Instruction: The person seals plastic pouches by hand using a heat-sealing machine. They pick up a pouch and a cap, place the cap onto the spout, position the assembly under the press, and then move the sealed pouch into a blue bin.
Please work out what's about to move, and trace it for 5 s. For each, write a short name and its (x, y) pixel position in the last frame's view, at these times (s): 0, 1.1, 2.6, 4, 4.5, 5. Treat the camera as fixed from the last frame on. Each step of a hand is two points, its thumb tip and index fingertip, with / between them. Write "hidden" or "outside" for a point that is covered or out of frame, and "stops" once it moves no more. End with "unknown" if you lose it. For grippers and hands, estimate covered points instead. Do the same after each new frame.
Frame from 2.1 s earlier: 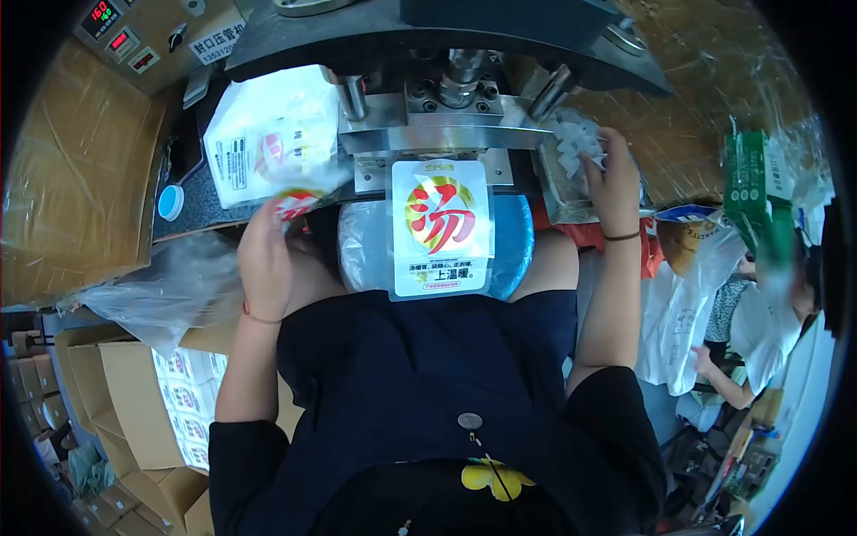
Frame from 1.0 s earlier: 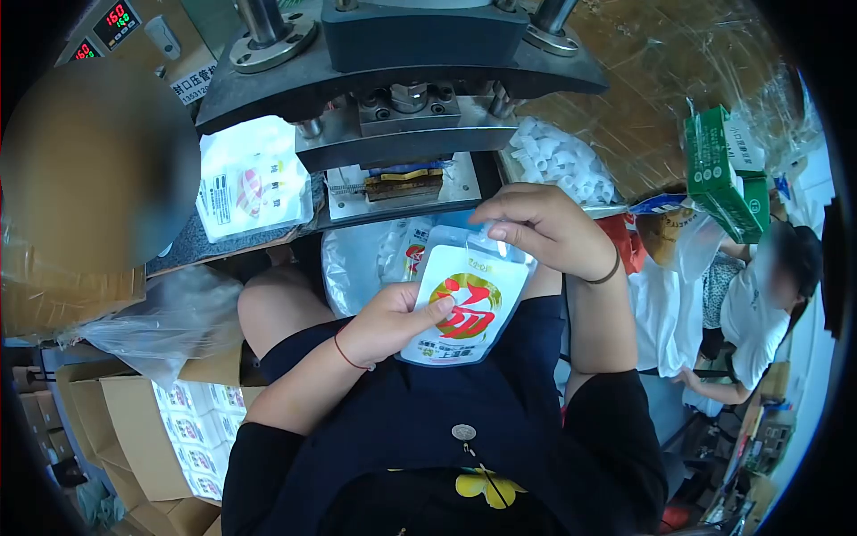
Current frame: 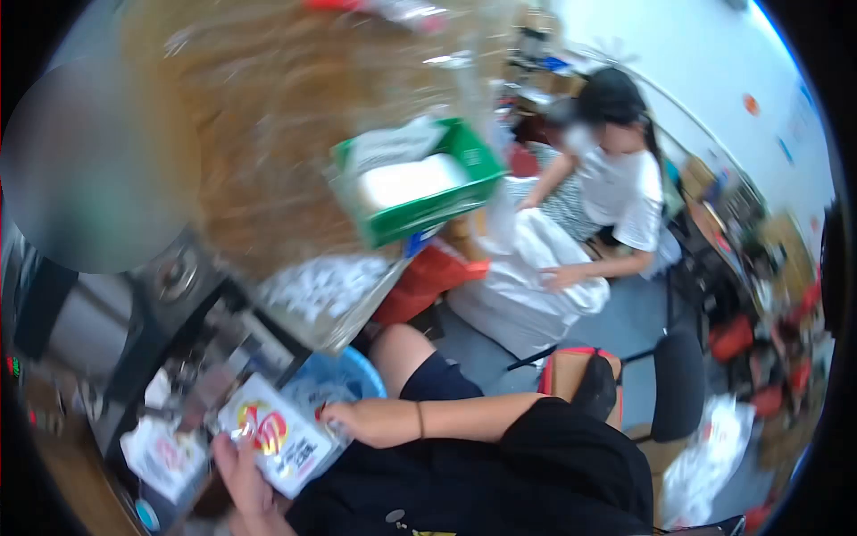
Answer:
printed plastic pouch: (277, 434) (328, 461) (321, 444) (319, 443) (264, 470) (284, 512)
white plastic spout cap: hidden (284, 431) (274, 419) (271, 412) hidden hidden
left hand: (248, 434)/(236, 415) (326, 482)/(325, 465) (310, 462)/(316, 447) (301, 455)/(314, 446) (249, 489)/(242, 468) (269, 516)/(265, 498)
right hand: (348, 432)/(331, 420) (307, 438)/(279, 414) (269, 414)/(262, 407) (268, 409)/(260, 401) (318, 401)/(313, 397) (335, 395)/(335, 391)

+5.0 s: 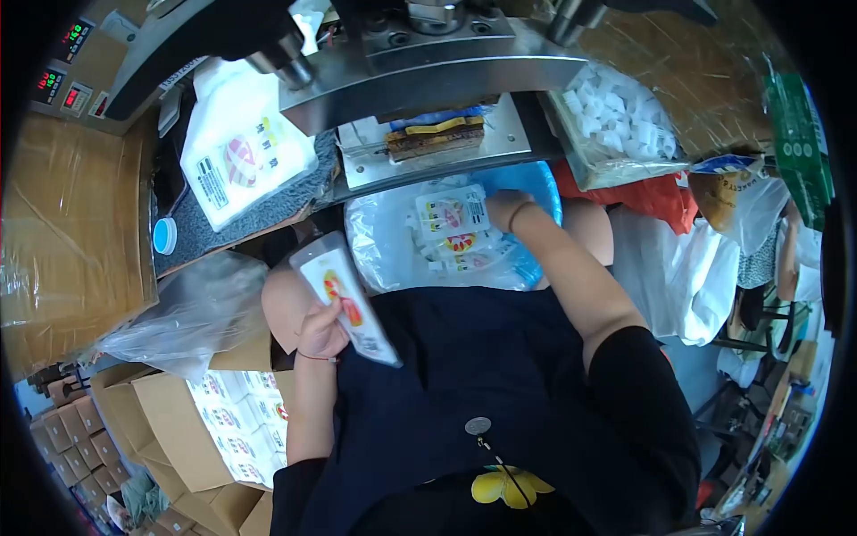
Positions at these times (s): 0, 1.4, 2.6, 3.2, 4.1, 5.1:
printed plastic pouch: (344, 300) (479, 293) (450, 212) (450, 212) hidden hidden
printed plastic pouch: hidden hidden (246, 159) (293, 205) (504, 288) (442, 213)
printed plastic pouch: hidden hidden hidden hidden (197, 214) (225, 164)
white plastic spout cap: hidden hidden hidden (635, 115) (542, 226) hidden
left hand: (331, 302)/(342, 278) (465, 298)/(467, 295) (291, 176)/(243, 140) (274, 247)/(275, 218) (484, 311)/(489, 303) (331, 184)/(309, 151)
right hand: (493, 213)/(493, 209) (530, 279)/(532, 254) (594, 137)/(594, 109) (636, 122)/(640, 115) (559, 234)/(543, 208) (586, 142)/(577, 123)

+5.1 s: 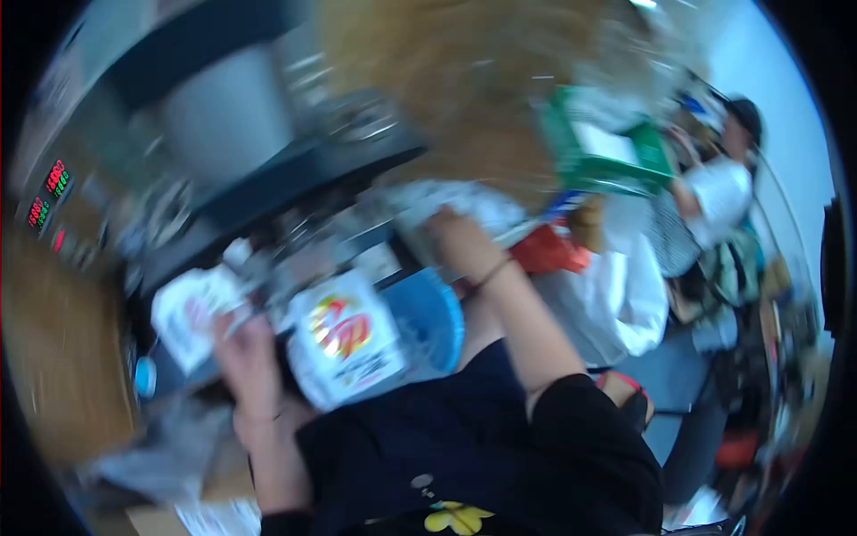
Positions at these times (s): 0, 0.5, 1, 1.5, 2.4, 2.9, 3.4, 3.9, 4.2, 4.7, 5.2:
printed plastic pouch: (198, 319) (214, 332) (198, 333) (371, 392) (438, 419) (402, 382) (314, 338) (317, 346) stops
printed plastic pouch: hidden hidden hidden hidden hidden hidden (198, 318) (220, 331) (300, 362) (381, 368) (396, 370)
white plastic spout cap: hidden hidden (474, 240) (420, 334) (400, 328) (391, 326) (301, 283) (305, 286) (307, 288) hidden hidden
white plastic spout cap: hidden hidden hidden hidden hidden hidden hidden (451, 210) (357, 324) (357, 317) (378, 312)
left hand: (264, 327)/(247, 307) (239, 370)/(222, 348) (198, 359)/(193, 351) (348, 386)/(347, 385) (391, 392)/(398, 384) (386, 393)/(389, 378) (338, 340)/(343, 326) (252, 354)/(234, 324) (304, 367)/(305, 361) (369, 370)/(376, 373) (376, 375)/(390, 374)
right hand: (440, 246)/(431, 234) (442, 240)/(442, 225) (452, 249)/(469, 233) (411, 327)/(409, 318) (406, 350)/(413, 339) (437, 267)/(428, 247) (421, 226)/(416, 211) (450, 218)/(447, 199) (368, 309)/(358, 302) (363, 310)/(361, 304) (371, 306)/(377, 299)

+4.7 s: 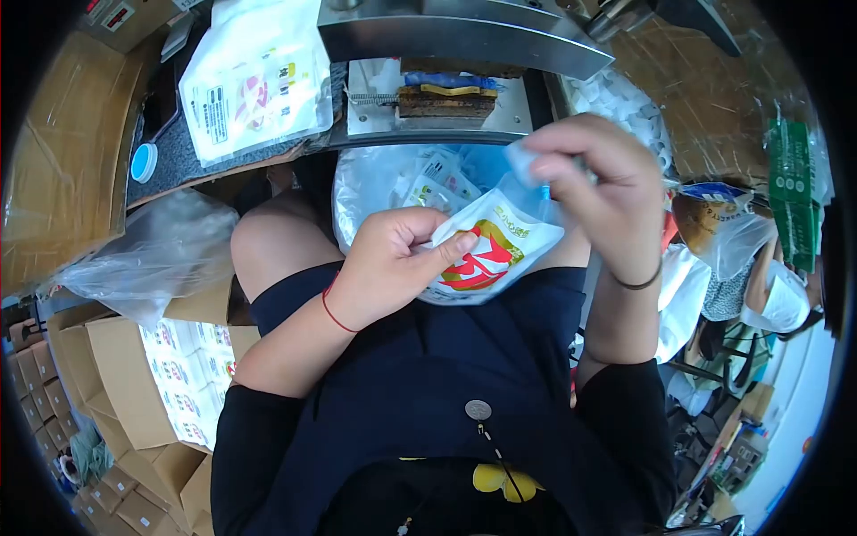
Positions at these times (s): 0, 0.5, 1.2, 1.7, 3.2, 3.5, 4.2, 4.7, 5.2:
printed plastic pouch: (490, 247) (500, 257) (449, 183) (451, 170) hidden hidden hidden hidden hidden
printed plastic pouch: (252, 102) (252, 102) (252, 102) (265, 142) (449, 172) hidden hidden hidden hidden
printed plastic pouch: hidden hidden hidden (237, 83) (301, 125) (445, 204) (490, 239) (470, 223) (452, 170)
white plastic spout cap: (522, 163) (543, 173) (449, 84) hidden hidden hidden hidden hidden hidden
white plastic spout cap: hidden hidden hidden hidden (616, 116) (486, 138) (512, 174) (482, 137) hidden
left hand: (470, 241)/(467, 247) (475, 252)/(482, 256) (441, 182)/(458, 165) (304, 163)/(297, 122) (287, 151)/(287, 123) (425, 208)/(419, 209) (481, 260)/(492, 242) (462, 230)/(476, 213) (303, 86)/(252, 56)
right hand: (539, 160)/(537, 150) (541, 161)/(546, 156) (598, 135)/(590, 113) (623, 141)/(629, 123) (608, 128)/(609, 107) (505, 146)/(504, 139) (517, 159)/(506, 144) (593, 115)/(586, 89) (591, 121)/(596, 105)

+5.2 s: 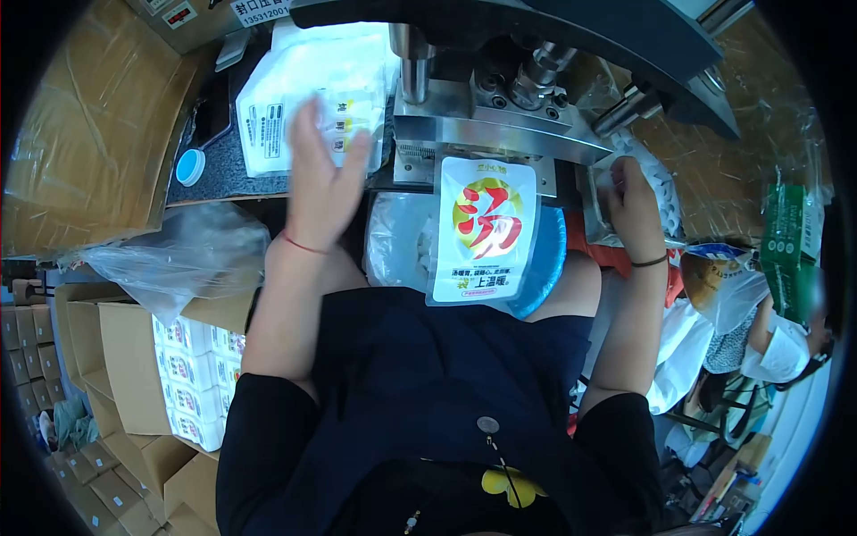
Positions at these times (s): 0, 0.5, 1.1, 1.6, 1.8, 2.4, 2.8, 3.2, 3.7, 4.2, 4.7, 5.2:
printed plastic pouch: (311, 127) (457, 242) (517, 303) (486, 230) (486, 230) hidden hidden hidden hidden hidden hidden hidden
printed plastic pouch: hidden (296, 120) (296, 120) (296, 120) (315, 135) (492, 275) (482, 245) (489, 227) (489, 227) hidden hidden hidden
printed plastic pouch: hidden hidden hidden hidden hidden (321, 143) (321, 143) (329, 157) (489, 255) (491, 245) (483, 226) hidden
printed plastic pouch: hidden hidden hidden hidden hidden hidden hidden hidden (297, 119) (297, 119) (310, 135) (497, 268)
white plastic spout cap: hidden (527, 211) (558, 236) hidden hidden hidden hidden hidden hidden hidden hidden hidden
white plastic spout cap: hidden hidden hidden hidden (630, 193) (527, 229) (494, 159) (499, 165) (505, 172) hidden hidden hidden
white plastic spout cap: hidden hidden hidden hidden hidden hidden hidden (632, 195) (527, 208) (505, 160) hidden hidden
white plastic spout cap: hidden hidden hidden hidden hidden hidden hidden hidden hidden hidden (627, 202) (530, 208)
left hand: (363, 134)/(319, 96) (445, 258)/(435, 253) (510, 313)/(517, 308) (433, 186)/(420, 152) (346, 169)/(342, 128) (481, 266)/(481, 267) (476, 242)/(490, 224) (353, 180)/(346, 136) (469, 264)/(465, 264) (484, 254)/(497, 235) (361, 194)/(360, 149) (479, 266)/(479, 263)
right hand: (609, 187)/(615, 172) (522, 224)/(526, 211) (564, 225)/(555, 214) (607, 193)/(611, 172) (628, 194)/(630, 181) (539, 214)/(536, 201) (616, 192)/(614, 170) (627, 202)/(633, 184) (533, 209)/(533, 206) (624, 197)/(635, 192) (626, 207)/(637, 199) (535, 215)/(541, 206)

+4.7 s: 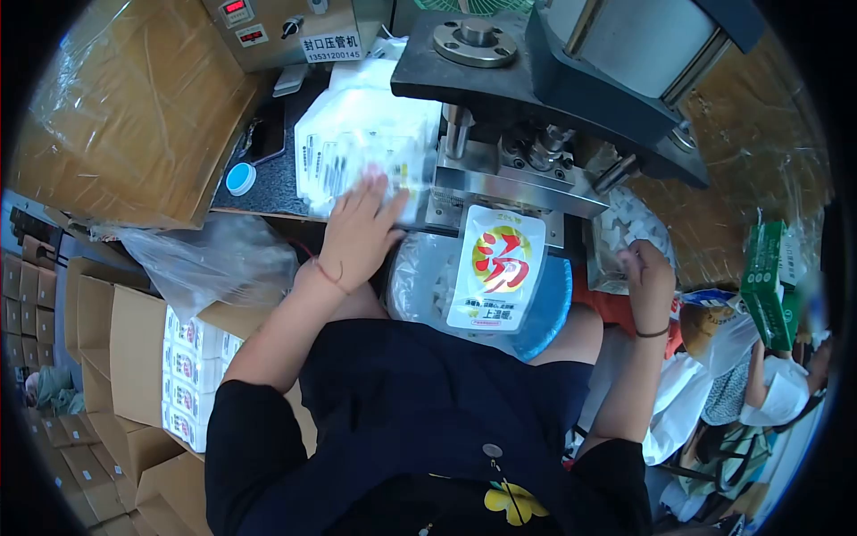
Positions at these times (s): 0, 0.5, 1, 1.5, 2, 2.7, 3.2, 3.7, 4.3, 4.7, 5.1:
printed plastic pouch: (364, 172) (505, 300) (504, 274) (498, 269) hidden hidden hidden hidden hidden hidden hidden
printed plastic pouch: hidden (371, 172) (371, 172) (378, 205) (503, 300) (506, 307) (498, 270) (498, 270) hidden hidden hidden
printed plastic pouch: hidden hidden hidden (354, 154) (354, 154) (354, 154) (356, 159) (485, 282) (503, 274) stops
printed plastic pouch: hidden hidden hidden hidden hidden hidden hidden (362, 164) (362, 164) (367, 177) (451, 255)
white plastic spout cap: (624, 252) (535, 249) (516, 205) hidden hidden hidden hidden hidden hidden hidden hidden
white plastic spout cap: hidden hidden hidden (621, 249) (534, 258) (531, 239) hidden hidden hidden hidden hidden
white plastic spout cap: hidden hidden hidden hidden hidden hidden hidden (558, 253) (515, 206) stops
white plastic spout cap: hidden hidden hidden hidden hidden hidden hidden hidden hidden (630, 240) (534, 261)
left hand: (397, 228)/(402, 191) (491, 297)/(491, 297) (496, 271)/(508, 256) (387, 226)/(392, 198) (488, 293)/(491, 291) (502, 308)/(514, 293) (395, 187)/(382, 147) (466, 287)/(463, 278) (498, 265)/(508, 258) (381, 194)/(383, 159) (438, 265)/(438, 259)
right hand: (623, 257)/(633, 249) (538, 254)/(544, 247) (612, 248)/(612, 235) (615, 252)/(622, 241) (550, 259)/(549, 243) (620, 236)/(619, 216) (609, 243)/(612, 224) (557, 258)/(557, 246) (618, 251)/(623, 236) (631, 242)/(638, 233) (536, 265)/(538, 259)

